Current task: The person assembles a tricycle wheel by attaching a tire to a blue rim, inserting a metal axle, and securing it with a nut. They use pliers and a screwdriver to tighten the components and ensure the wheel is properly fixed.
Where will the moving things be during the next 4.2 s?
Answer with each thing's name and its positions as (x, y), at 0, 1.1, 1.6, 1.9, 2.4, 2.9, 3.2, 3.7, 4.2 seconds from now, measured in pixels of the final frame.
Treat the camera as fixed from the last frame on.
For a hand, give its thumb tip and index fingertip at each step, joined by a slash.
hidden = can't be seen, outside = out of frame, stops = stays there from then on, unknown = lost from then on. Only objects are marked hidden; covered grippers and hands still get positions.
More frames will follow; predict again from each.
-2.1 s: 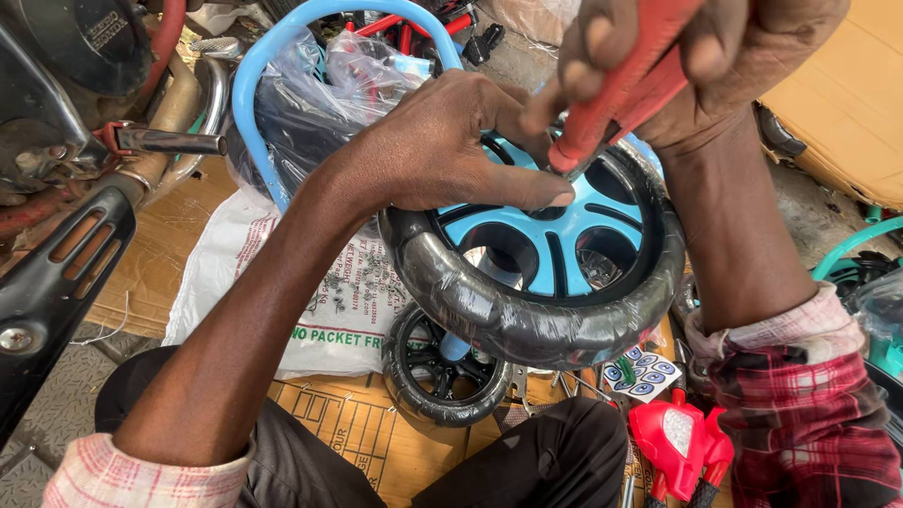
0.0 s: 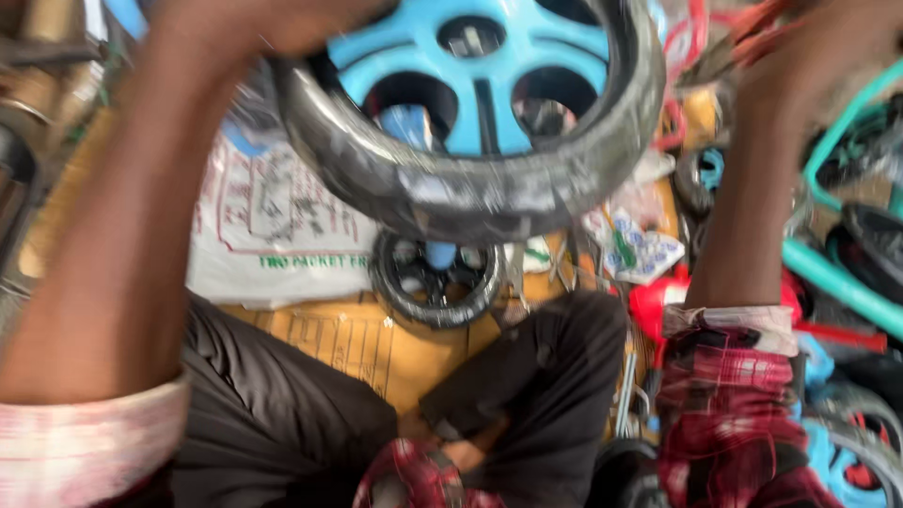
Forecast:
red-handled pliers: (762, 31) (571, 261) stops
right hand: outside (696, 58)/(712, 46) (528, 8)/outside unknown

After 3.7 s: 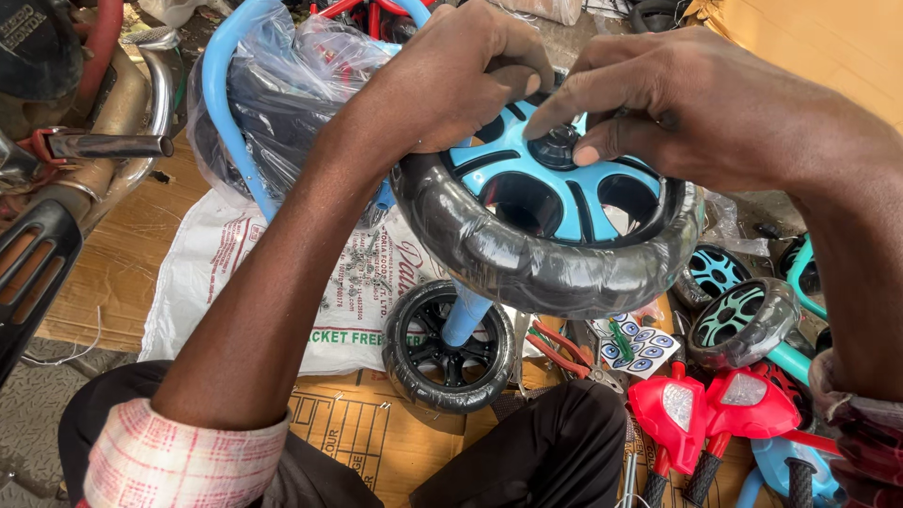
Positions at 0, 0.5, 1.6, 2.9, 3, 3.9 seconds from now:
blue tricycle frame with wheels: (480, 219) (481, 216) (474, 203) (474, 201) (478, 201) (485, 194)
small black hub cap: (557, 145) (557, 142) (563, 141) (585, 127) (595, 121) hidden
left hand: (531, 77)/(537, 76) (526, 80)/(540, 79) (504, 64)/(464, 81) (435, 3)/(423, 41) (444, 30)/(443, 68) (420, 366)/(478, 364)
right hand: (587, 161)/(545, 134) (590, 163)/(551, 125) outside (822, 111)/(775, 152) (783, 259)/(727, 251) (534, 173)/(542, 174)

